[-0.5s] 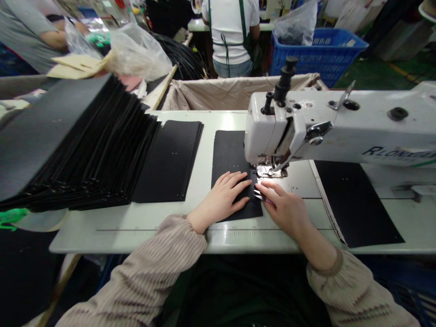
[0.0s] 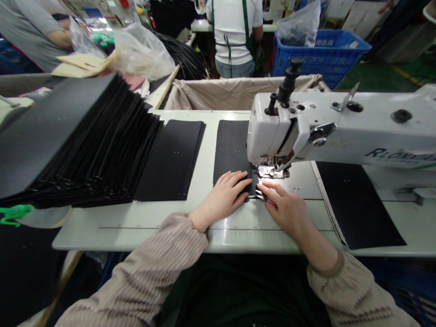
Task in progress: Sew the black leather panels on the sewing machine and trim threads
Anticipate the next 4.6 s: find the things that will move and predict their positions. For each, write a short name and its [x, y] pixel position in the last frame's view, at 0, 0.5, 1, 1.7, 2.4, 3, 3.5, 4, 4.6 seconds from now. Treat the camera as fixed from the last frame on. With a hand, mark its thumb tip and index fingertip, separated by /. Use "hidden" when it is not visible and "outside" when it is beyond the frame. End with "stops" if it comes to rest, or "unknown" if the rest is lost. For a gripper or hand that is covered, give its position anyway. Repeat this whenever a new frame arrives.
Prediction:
black leather panel: [235, 156] [235, 143] [234, 142] [233, 142] [190, 231] [233, 227] [235, 226] [237, 227] [237, 223]
thread snips: [262, 196] [267, 198] [267, 199] [267, 196] [304, 240] [327, 260] [310, 255] [304, 258] [319, 259]
left hand: [247, 195]/[254, 182] [248, 192]/[252, 175] [249, 192]/[252, 172] [249, 192]/[251, 171] [217, 255]/[232, 232] [288, 258]/[292, 244] [295, 256]/[295, 248] [295, 256]/[294, 254] [251, 278]/[257, 257]
right hand: [269, 199]/[259, 186] [269, 199]/[259, 186] [269, 199]/[259, 186] [269, 198]/[261, 183] [302, 242]/[294, 227] [323, 268]/[321, 263] [312, 267]/[311, 263] [307, 269]/[308, 267] [308, 263]/[311, 251]

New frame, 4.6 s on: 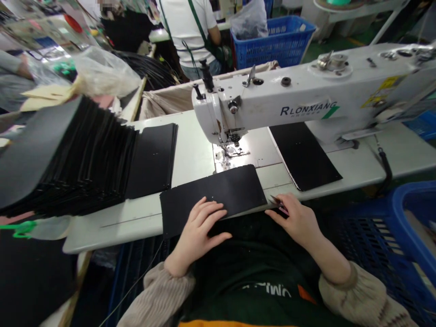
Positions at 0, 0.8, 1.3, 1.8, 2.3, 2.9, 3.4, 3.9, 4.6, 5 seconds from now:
black leather panel: [213, 196] [221, 227] [134, 190] [28, 146] [29, 153] stops
black leather panel: [305, 157] [305, 157] [305, 157] [267, 188] [225, 222] [213, 205] [221, 204] [220, 201] [219, 196] [216, 185]
thread snips: [279, 205] [280, 181] [261, 203] [240, 226] [219, 251] [231, 169] stops
left hand: [227, 230]/[228, 213] [147, 226]/[152, 209] unknown
right hand: [270, 210]/[274, 202] [271, 188]/[269, 188] [299, 187]/[294, 180] unknown

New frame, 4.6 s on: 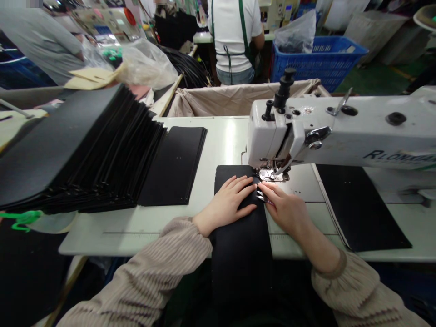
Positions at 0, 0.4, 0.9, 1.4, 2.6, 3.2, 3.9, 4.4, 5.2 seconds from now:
black leather panel: [240, 223] [239, 207] [237, 184] [236, 168] [235, 145] [235, 146] [234, 147] [213, 232] [245, 235]
thread snips: [263, 196] [263, 196] [263, 196] [263, 196] [268, 201] [268, 200] [270, 197] [322, 238] [329, 273]
left hand: [255, 207]/[259, 187] [254, 207]/[259, 187] [253, 204]/[258, 187] [251, 202]/[257, 187] [251, 195]/[254, 177] [253, 193]/[255, 176] [252, 184]/[247, 168] [209, 283]/[228, 254] [313, 263]/[313, 265]
right hand: [268, 200]/[259, 184] [269, 200]/[259, 185] [269, 200]/[259, 185] [269, 200]/[259, 185] [269, 200]/[260, 186] [269, 200]/[260, 186] [270, 199]/[262, 188] [311, 235]/[299, 226] [332, 284]/[330, 282]

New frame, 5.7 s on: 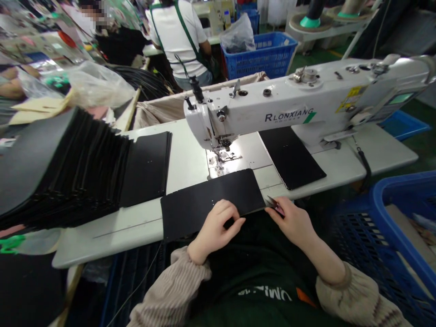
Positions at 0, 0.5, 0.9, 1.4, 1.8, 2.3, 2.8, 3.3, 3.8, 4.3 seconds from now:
black leather panel: [211, 202] [210, 229] [216, 221] outside [16, 162] [19, 168] stops
black leather panel: [292, 157] [292, 157] [292, 157] [292, 157] [290, 158] [220, 224] [205, 208] [211, 203] stops
thread snips: [275, 205] [264, 187] [265, 184] [300, 189] [303, 189] [228, 216] [226, 173] stops
left hand: [243, 221]/[240, 220] [143, 235]/[146, 225] [136, 229]/[147, 216] outside [47, 190]/[20, 165] [225, 208]/[231, 191] [213, 188]/[213, 170] [219, 184]/[218, 166] unknown
right hand: [268, 210]/[272, 208] [255, 192]/[255, 192] [260, 191]/[259, 187] [291, 195]/[286, 182] [305, 193]/[295, 180] [216, 221]/[210, 221] [230, 176]/[222, 167] stops

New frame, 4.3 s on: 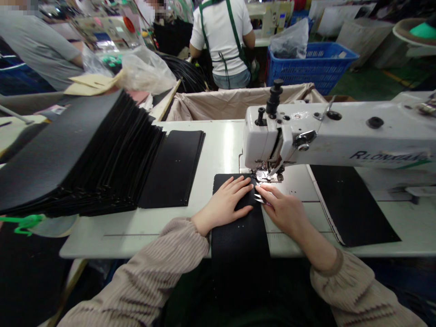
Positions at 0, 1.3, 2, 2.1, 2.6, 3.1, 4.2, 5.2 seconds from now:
black leather panel: [240, 227] [235, 185] [232, 164] [232, 162] [231, 153] [230, 149] [231, 151] [245, 239]
thread snips: [261, 199] [260, 198] [260, 197] [260, 197] [265, 200] [266, 200] [266, 198] [340, 256]
left hand: [251, 208]/[256, 187] [250, 206]/[256, 189] [248, 204]/[254, 188] [249, 203]/[254, 188] [248, 199]/[252, 183] [249, 196]/[251, 178] [250, 192]/[248, 170] [273, 262]/[272, 240]
right hand: [265, 202]/[257, 187] [267, 201]/[257, 188] [266, 202]/[258, 188] [266, 202]/[257, 188] [268, 202]/[257, 188] [267, 201]/[257, 188] [267, 201]/[260, 188] [332, 253]/[317, 244]

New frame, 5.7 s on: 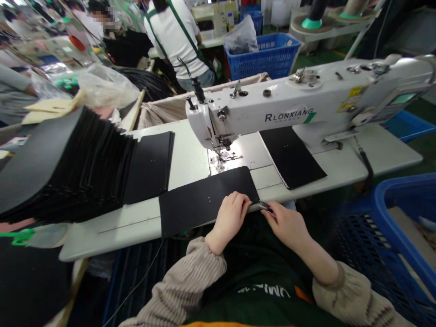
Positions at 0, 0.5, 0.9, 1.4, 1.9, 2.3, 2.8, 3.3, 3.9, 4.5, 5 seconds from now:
black leather panel: [209, 199] [208, 198] [208, 198] [208, 197] [208, 198] [208, 200] [209, 198] [208, 198] [201, 202] [189, 228] outside
thread snips: [265, 206] [262, 206] [261, 205] [266, 205] [268, 204] [265, 206] [265, 206] [267, 203] [257, 198] [265, 181] [296, 188]
left hand: [250, 203]/[249, 204] [248, 202]/[251, 202] [254, 205]/[253, 205] [250, 202]/[253, 199] [252, 203]/[254, 200] [255, 202]/[255, 203] [255, 201]/[256, 203] [253, 204]/[253, 206] [161, 233]/[167, 225] [110, 218]/[124, 209] [15, 181]/[26, 164]
right hand: [265, 211]/[269, 214] [262, 211]/[266, 213] [263, 207]/[266, 213] [265, 210]/[268, 213] [266, 208]/[268, 212] [266, 210]/[270, 215] [266, 210]/[269, 215] [267, 206]/[271, 213] [254, 201]/[247, 196] [258, 185]/[255, 184] [288, 193]/[286, 177]

